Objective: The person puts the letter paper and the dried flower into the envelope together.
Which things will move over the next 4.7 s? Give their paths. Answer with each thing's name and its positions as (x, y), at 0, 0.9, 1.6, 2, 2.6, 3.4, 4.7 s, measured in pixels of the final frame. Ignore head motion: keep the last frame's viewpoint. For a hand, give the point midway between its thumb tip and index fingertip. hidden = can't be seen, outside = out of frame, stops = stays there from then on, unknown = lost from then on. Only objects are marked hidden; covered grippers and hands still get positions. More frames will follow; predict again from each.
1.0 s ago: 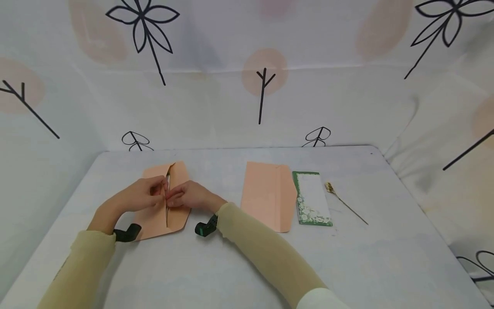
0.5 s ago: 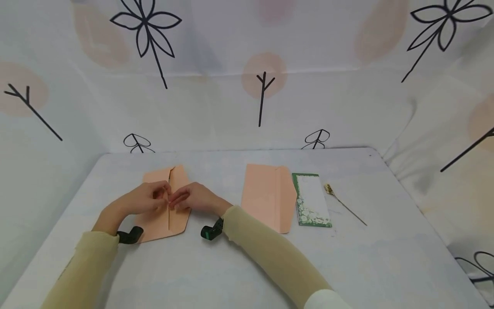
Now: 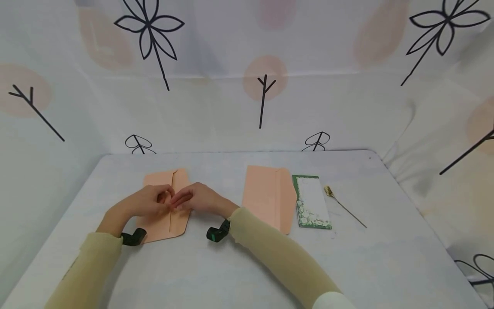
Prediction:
left hand: (178, 204) (180, 206) (180, 206) (180, 206) (180, 206) (190, 205) (259, 203)
right hand: (180, 207) (210, 204) (253, 194) (273, 190) (292, 200) (293, 214) (282, 220)

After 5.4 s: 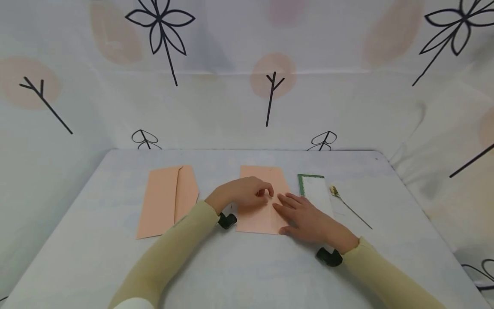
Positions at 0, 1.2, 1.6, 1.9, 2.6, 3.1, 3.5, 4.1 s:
right hand: (285, 219) (284, 218) (284, 218) (284, 218) (284, 218) (288, 218) (295, 208) (323, 187)

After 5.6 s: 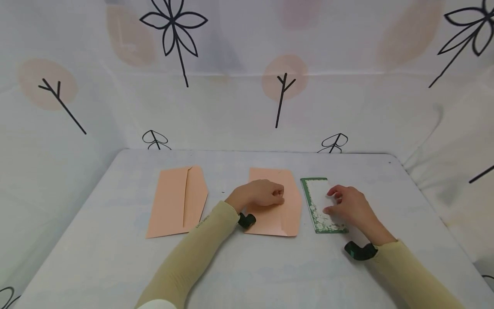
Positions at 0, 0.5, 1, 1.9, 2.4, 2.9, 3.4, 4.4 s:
green-bordered letter paper: (323, 205) (323, 204) (325, 204) (326, 204) (331, 204) (332, 203) (330, 191) (313, 185)
right hand: (334, 205) (334, 205) (339, 203) (343, 200) (346, 199) (349, 196) (351, 187) (334, 183)

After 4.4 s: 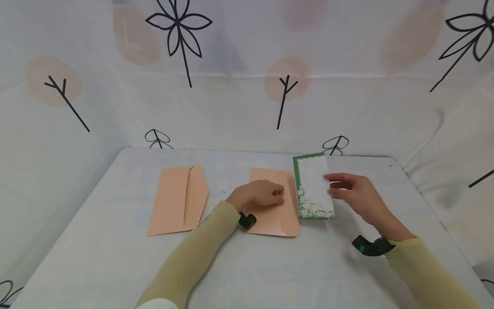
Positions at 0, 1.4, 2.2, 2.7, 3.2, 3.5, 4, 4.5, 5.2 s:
green-bordered letter paper: (313, 186) (293, 203) (292, 202) (290, 202) (289, 202) (289, 202) (287, 203) hidden hidden
right hand: (334, 185) (310, 201) (306, 199) (300, 200) (299, 199) (302, 197) (297, 200) (295, 203) (295, 204)

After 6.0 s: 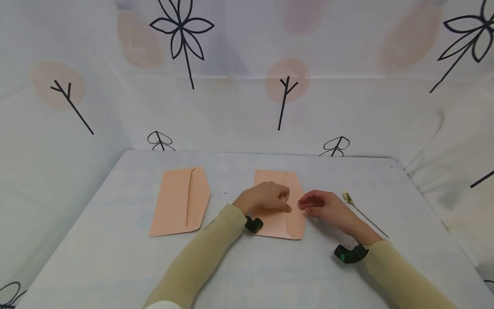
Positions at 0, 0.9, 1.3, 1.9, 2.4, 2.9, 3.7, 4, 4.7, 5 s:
right hand: (309, 207) (337, 201) (349, 197) (364, 196) (371, 200) (368, 205) (366, 211) (365, 213) (366, 210) (367, 205)

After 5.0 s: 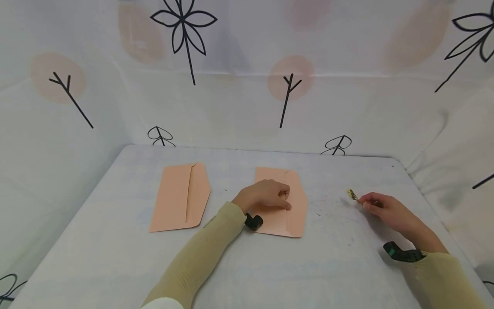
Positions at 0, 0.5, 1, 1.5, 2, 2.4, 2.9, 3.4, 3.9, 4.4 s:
dried flower: (365, 207) (365, 204) (365, 198) (345, 201) (328, 197) (316, 197) (297, 198) (291, 201) (291, 203) (292, 208)
right hand: (367, 205) (372, 202) (373, 199) (354, 201) (337, 198) (323, 200) (304, 201) (299, 201) stops

